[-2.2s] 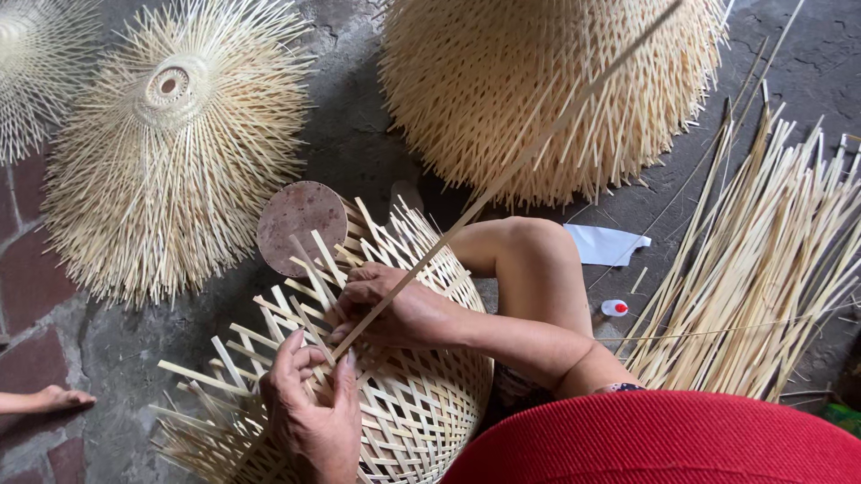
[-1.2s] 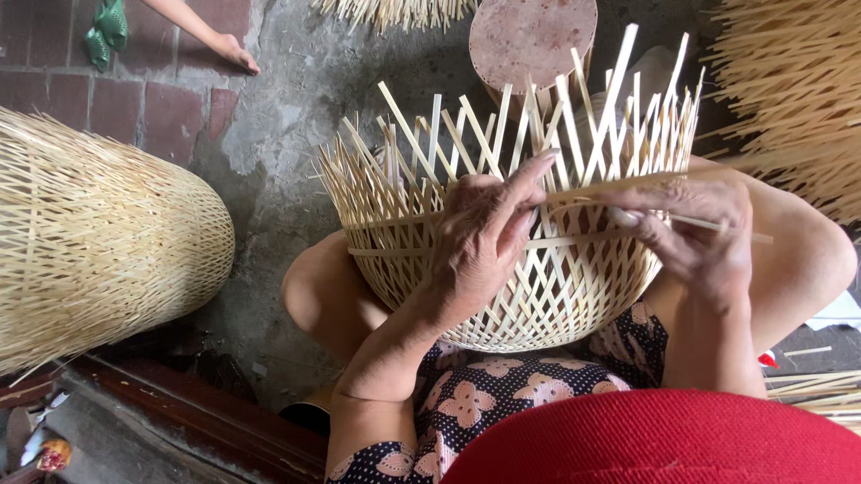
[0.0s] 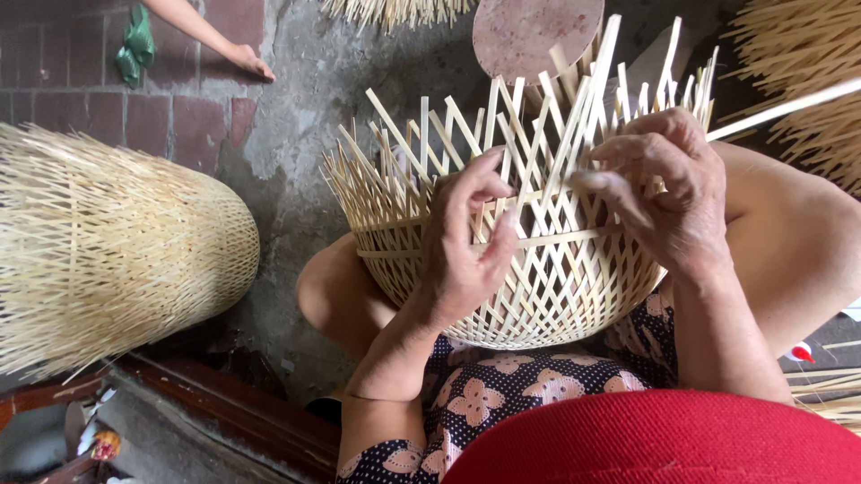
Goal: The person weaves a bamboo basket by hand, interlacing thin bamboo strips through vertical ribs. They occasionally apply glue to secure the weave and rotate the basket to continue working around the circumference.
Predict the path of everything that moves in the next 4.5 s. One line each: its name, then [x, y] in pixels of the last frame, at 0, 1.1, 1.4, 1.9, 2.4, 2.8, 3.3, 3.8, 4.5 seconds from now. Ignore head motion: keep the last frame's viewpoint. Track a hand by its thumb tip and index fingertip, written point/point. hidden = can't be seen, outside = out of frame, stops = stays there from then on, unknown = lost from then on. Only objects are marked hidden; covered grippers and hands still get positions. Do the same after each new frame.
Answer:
long thin bamboo strip: [713, 134] [709, 148] [695, 172] [713, 166] [740, 136] [713, 146] [745, 159] [730, 159] [744, 153]
left hand: [514, 204]/[493, 152] [536, 214]/[526, 156] [537, 210]/[540, 161] [529, 219]/[544, 181] [535, 213]/[540, 180] [537, 209]/[574, 172] [561, 202]/[584, 156] [576, 194]/[581, 112] [580, 183]/[580, 187]
right hand: [579, 177]/[592, 162] [702, 188]/[704, 182] [625, 174]/[631, 160] [653, 195]/[642, 188] [607, 179]/[626, 180] [708, 169]/[735, 157] [580, 170]/[588, 134] [617, 164]/[618, 153] [600, 179]/[602, 163]

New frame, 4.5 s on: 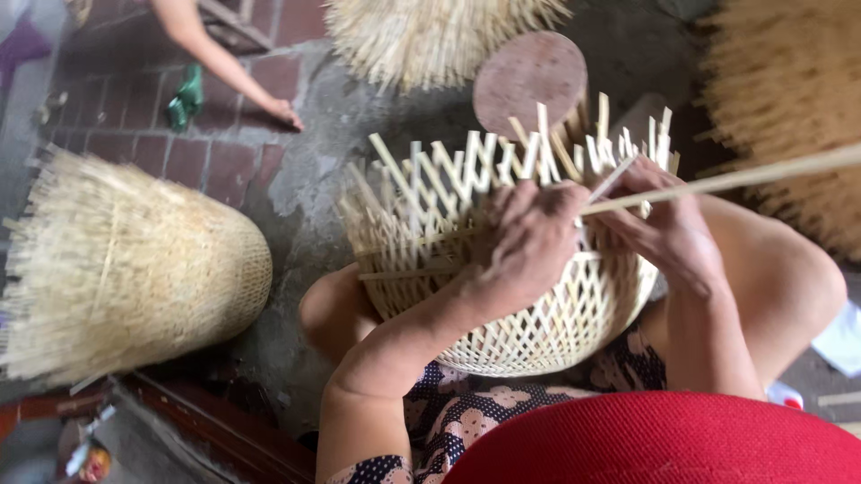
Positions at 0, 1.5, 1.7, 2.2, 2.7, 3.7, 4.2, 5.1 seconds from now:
open-weave bamboo basket: [504, 253] [481, 250] [491, 250] [517, 238] [524, 235] [523, 245] [519, 246] [519, 265]
long thin bamboo strip: [713, 184] [702, 178] [713, 166] [640, 195] [631, 200] [647, 206] [762, 201] outside
left hand: [574, 210]/[574, 214] [566, 214]/[557, 160] [568, 219]/[567, 156] [554, 211]/[536, 153] [536, 318]/[512, 250] [551, 265]/[545, 209] [562, 263]/[563, 207] [548, 254]/[552, 202]
right hand: [591, 207]/[592, 193] [646, 223]/[638, 211] [630, 216]/[630, 186] [617, 195]/[620, 206] [618, 198]/[624, 206] [619, 212]/[620, 219] [614, 218]/[622, 217] [764, 213]/[761, 220]

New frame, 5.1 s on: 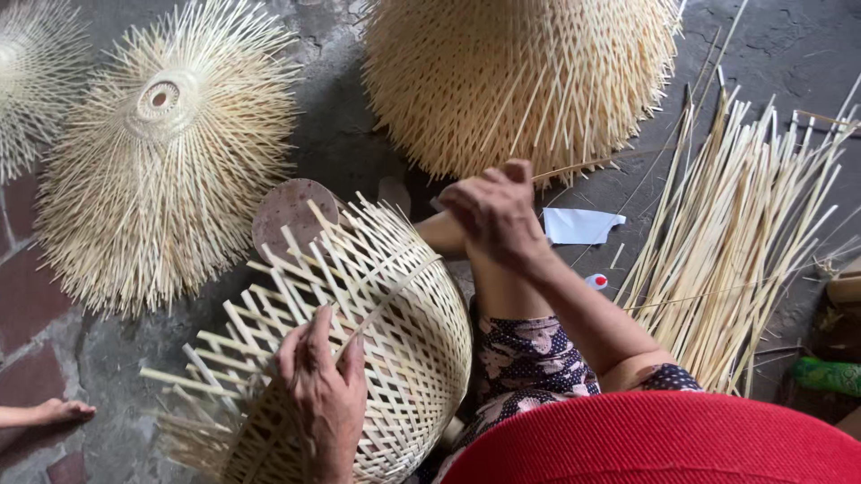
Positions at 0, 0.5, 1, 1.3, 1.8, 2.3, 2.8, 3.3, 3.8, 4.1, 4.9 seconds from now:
open-weave bamboo basket: [343, 363] [372, 305] [340, 337] [336, 343] [322, 346] stops
long thin bamboo strip: [572, 168] [629, 159] hidden hidden hidden hidden hidden hidden hidden hidden hidden
small glue bottle with red nozzle: [596, 281] [596, 281] [580, 250] [514, 258] [238, 296] [274, 283] [280, 285] [283, 283] [276, 283] [265, 286] [246, 295]
left hand: [361, 333]/[320, 302] [349, 338]/[310, 320] [354, 352]/[310, 339] [364, 353]/[316, 336] [362, 346]/[315, 329] [361, 345]/[316, 330] [362, 344]/[318, 329] stops
right hand: [449, 196]/[453, 200] [699, 211]/[688, 191] [586, 237]/[590, 220] [537, 202]/[540, 183] [385, 286]/[366, 260] [386, 296]/[360, 267] [392, 286]/[369, 266] [395, 287]/[371, 266] [392, 288]/[370, 264] [385, 286]/[358, 271] [375, 277]/[335, 279]

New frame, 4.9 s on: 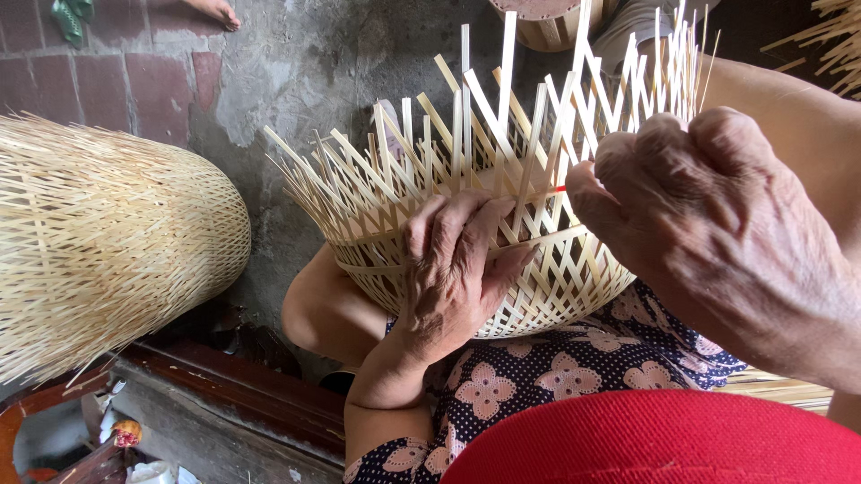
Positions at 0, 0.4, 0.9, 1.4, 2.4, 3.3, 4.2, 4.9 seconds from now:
open-weave bamboo basket: [495, 215] [493, 215] [493, 214] [494, 212] [499, 211] [498, 211] [534, 181] [503, 205]
small glue bottle with red nozzle: [581, 188] [577, 189] [615, 180] [577, 184] [681, 144] [635, 179] outside outside
left hand: [534, 251]/[502, 200] [532, 251]/[500, 201] [534, 256]/[504, 205] [534, 253]/[525, 207] [532, 256]/[518, 202] [529, 253]/[513, 203] [511, 240]/[490, 197] [522, 228]/[509, 184]
right hand: [637, 201]/[585, 163] [642, 195]/[593, 167] [658, 192]/[593, 164] [633, 199]/[602, 173] [676, 173]/[686, 132] [610, 219]/[635, 159] outside unknown

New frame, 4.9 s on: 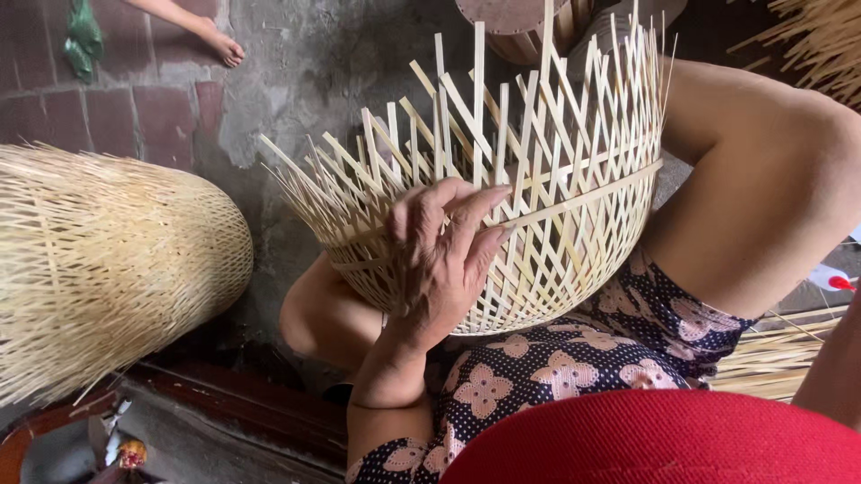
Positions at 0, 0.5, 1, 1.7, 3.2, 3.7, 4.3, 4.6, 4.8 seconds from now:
open-weave bamboo basket: [491, 208] [469, 219] [465, 226] [468, 223] [469, 225] [469, 223] [468, 226] [463, 223] [460, 223]
left hand: [510, 229]/[495, 188] [505, 230]/[485, 189] [511, 230]/[491, 192] [514, 232]/[496, 195] [516, 231]/[504, 206] [515, 229]/[510, 201] stops

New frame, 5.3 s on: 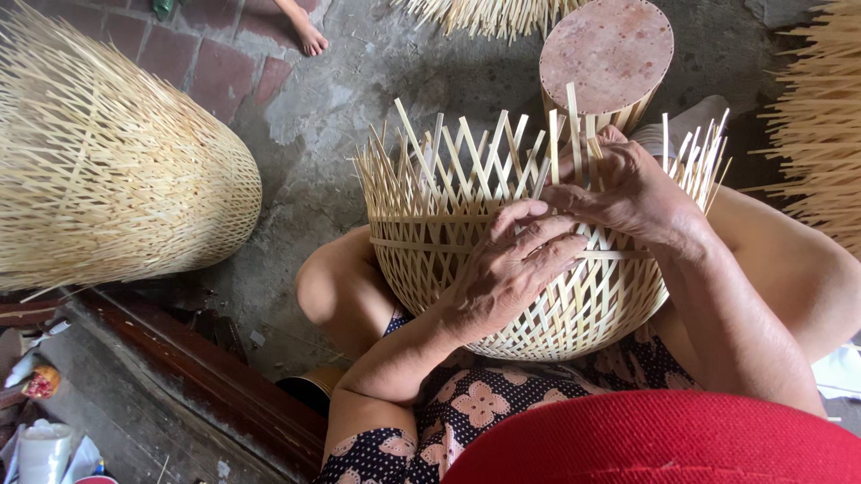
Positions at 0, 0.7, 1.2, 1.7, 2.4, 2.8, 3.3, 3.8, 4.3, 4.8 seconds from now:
open-weave bamboo basket: [527, 242] [528, 247] [524, 250] [534, 234] [557, 231] [554, 229] [530, 226] [545, 268] [554, 244] [591, 92]
left hand: [571, 265]/[581, 242] [544, 260]/[529, 224] [552, 265]/[541, 231] [547, 258]/[533, 219] [554, 260]/[551, 226] [552, 252]/[548, 218] [516, 242]/[495, 201] [394, 223]/[394, 201] [412, 191]/[436, 185] [426, 95]/[463, 92]
right hand: [561, 208]/[565, 172] [554, 190]/[577, 169] [547, 203]/[569, 138] [696, 223]/[707, 192] [627, 236]/[642, 219] [634, 259]/[641, 226] [668, 258]/[718, 191] [716, 302]/[743, 233] [753, 212]/[712, 183] [781, 41]/[730, 69]

